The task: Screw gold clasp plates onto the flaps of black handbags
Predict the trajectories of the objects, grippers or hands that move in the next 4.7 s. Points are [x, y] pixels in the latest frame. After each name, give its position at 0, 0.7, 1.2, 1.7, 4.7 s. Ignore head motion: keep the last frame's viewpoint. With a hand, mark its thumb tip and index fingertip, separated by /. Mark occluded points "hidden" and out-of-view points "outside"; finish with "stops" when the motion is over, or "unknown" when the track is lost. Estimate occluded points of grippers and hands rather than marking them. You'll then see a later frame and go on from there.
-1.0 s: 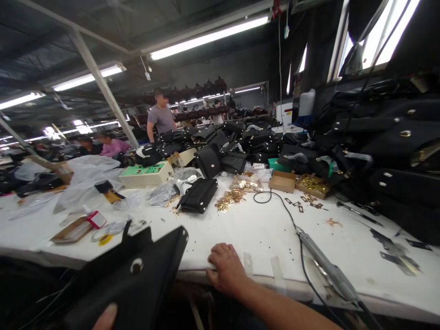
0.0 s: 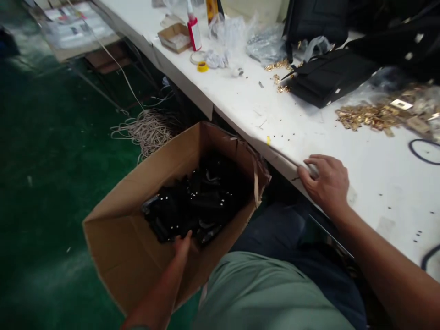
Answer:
black handbag with studded base: [164, 215] [164, 203] [190, 174] [304, 42] hidden
left hand: [188, 229]/[184, 230] [182, 202]/[165, 206] unknown

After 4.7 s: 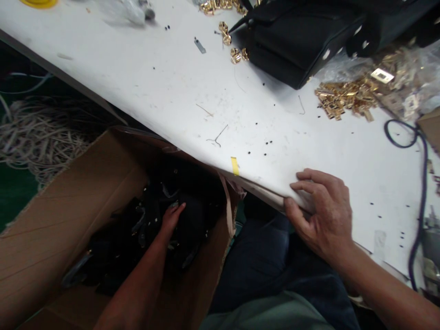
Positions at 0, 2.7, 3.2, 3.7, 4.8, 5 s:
black handbag with wrapped handle: [184, 211] hidden outside stops
black handbag with beige zipper: hidden hidden hidden hidden [398, 307] [411, 300]
right hand: [289, 198]/[294, 189] outside unknown

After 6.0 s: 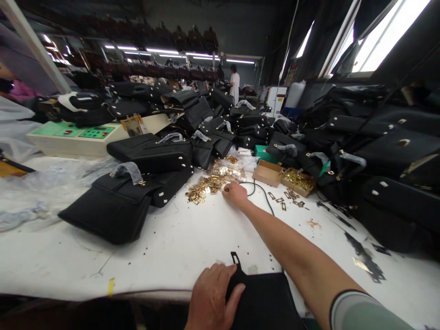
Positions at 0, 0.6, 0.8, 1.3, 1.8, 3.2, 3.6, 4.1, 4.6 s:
black handbag with beige zipper: [261, 307] outside outside outside outside outside outside outside outside
gold clasp plate: [225, 189] [238, 218] [250, 249] [248, 275] [244, 273] [244, 274] [246, 278] stops
left hand: [237, 285]/[237, 270] [237, 290]/[236, 278] [241, 293]/[239, 286] [244, 284]/[244, 278] [243, 280]/[241, 270] [243, 277]/[245, 280] [246, 280]/[246, 283] [245, 277]/[244, 278] [246, 292]/[245, 281]
right hand: [224, 192]/[225, 192] [243, 224]/[239, 219] [253, 256]/[248, 243] [251, 274]/[244, 270] [250, 276]/[243, 274] [247, 273]/[239, 271] [252, 277]/[241, 270] [252, 293]/[244, 277] [256, 294]/[246, 281]

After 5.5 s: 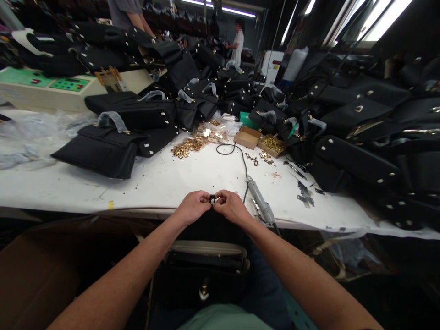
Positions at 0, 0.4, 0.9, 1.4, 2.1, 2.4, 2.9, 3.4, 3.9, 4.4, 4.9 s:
black handbag with beige zipper: [206, 254] [206, 254] [206, 254] [206, 253] [207, 253] [208, 253] [212, 239] [220, 230] [219, 233] [211, 248] [210, 248]
gold slotted backing plate: hidden hidden hidden hidden hidden hidden hidden hidden [257, 159] [214, 194] [213, 202]
left hand: [211, 207]/[213, 202] [211, 206]/[213, 203] [210, 207]/[213, 202] [213, 198]/[213, 202] [212, 198]/[214, 201] [211, 206]/[213, 204] stops
right hand: [217, 207]/[213, 201] [212, 203]/[212, 200] [216, 198]/[213, 198] [215, 197]/[212, 198] [216, 197]/[213, 199] [215, 198]/[214, 200] [214, 197]/[214, 189] [255, 163]/[254, 160] [256, 162]/[257, 160] [217, 192]/[216, 191] [213, 198]/[213, 199]

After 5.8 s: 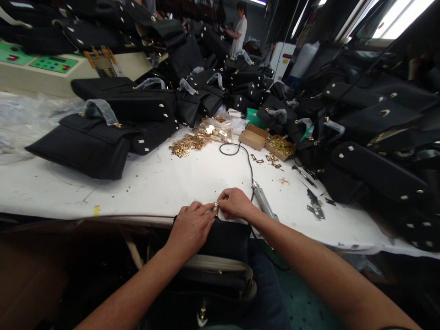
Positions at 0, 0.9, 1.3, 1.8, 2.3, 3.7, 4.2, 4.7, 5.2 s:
black handbag with beige zipper: [212, 266] [213, 269] [216, 261] [224, 249] [225, 250] [218, 263] [224, 253] [225, 253] [217, 264]
grey electric screwdriver: [264, 203] [264, 203] [264, 203] [267, 207] [270, 207] [307, 170] [320, 156] [314, 159] [292, 166]
right hand: [219, 206]/[218, 205] [220, 207]/[218, 206] [223, 204]/[220, 200] [259, 205]/[266, 200] [268, 198]/[266, 191] [298, 160]/[288, 167] [306, 152]/[306, 151] [301, 157]/[301, 155] [280, 162]/[275, 160]

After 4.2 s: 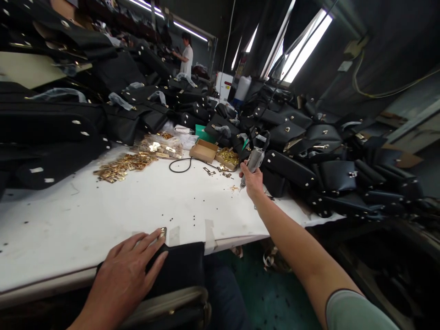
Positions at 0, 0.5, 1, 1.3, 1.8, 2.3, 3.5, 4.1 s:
black handbag with beige zipper: [172, 291] [172, 291] [162, 310] [154, 324] stops
grey electric screwdriver: [252, 166] [250, 169] [228, 178] [188, 195] [177, 201] [178, 201] [183, 201] [183, 205]
right hand: [242, 164]/[245, 163] [240, 168]/[242, 166] [217, 176]/[217, 174] [173, 194]/[176, 189] [158, 202]/[162, 195] [159, 202]/[163, 196] [169, 198]/[172, 196] [168, 203]/[171, 198]

